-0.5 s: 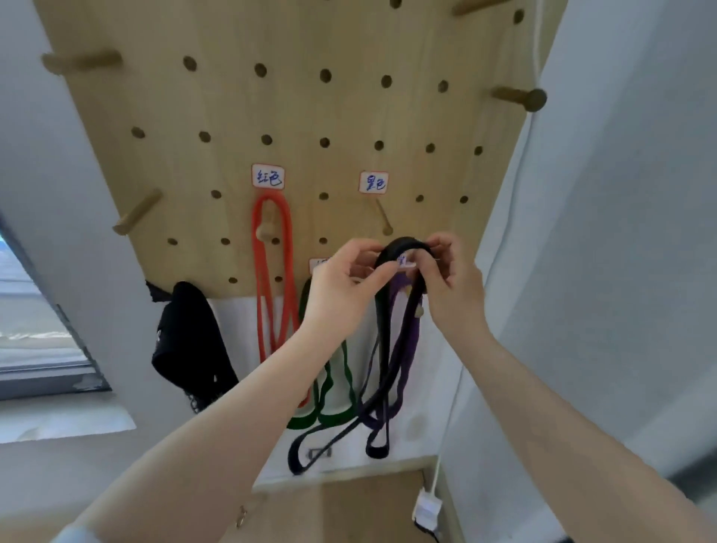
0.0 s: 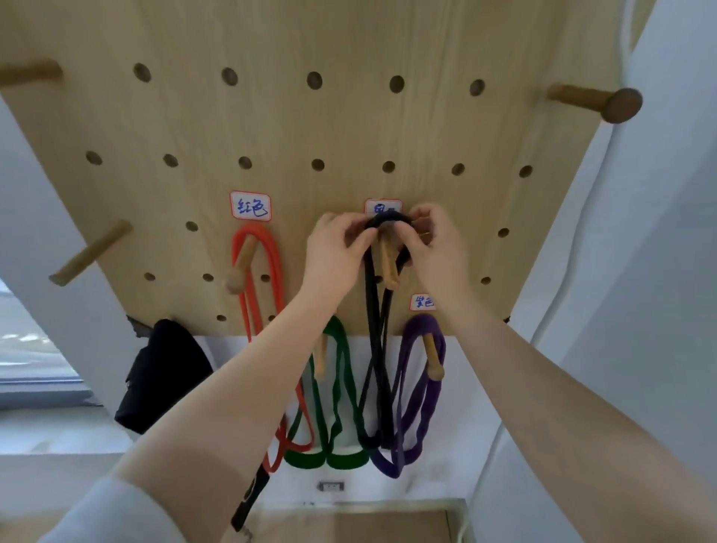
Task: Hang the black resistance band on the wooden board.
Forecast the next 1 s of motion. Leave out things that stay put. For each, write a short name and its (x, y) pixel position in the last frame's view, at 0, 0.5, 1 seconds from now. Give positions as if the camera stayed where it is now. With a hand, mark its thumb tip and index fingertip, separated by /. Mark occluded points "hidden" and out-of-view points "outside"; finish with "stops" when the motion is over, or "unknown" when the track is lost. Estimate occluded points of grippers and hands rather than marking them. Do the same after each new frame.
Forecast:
left hand: (373, 228)/(372, 214) (366, 315)/(345, 318) (353, 311)/(336, 312)
right hand: (396, 219)/(404, 215) (383, 320)/(397, 323) (396, 315)/(405, 321)

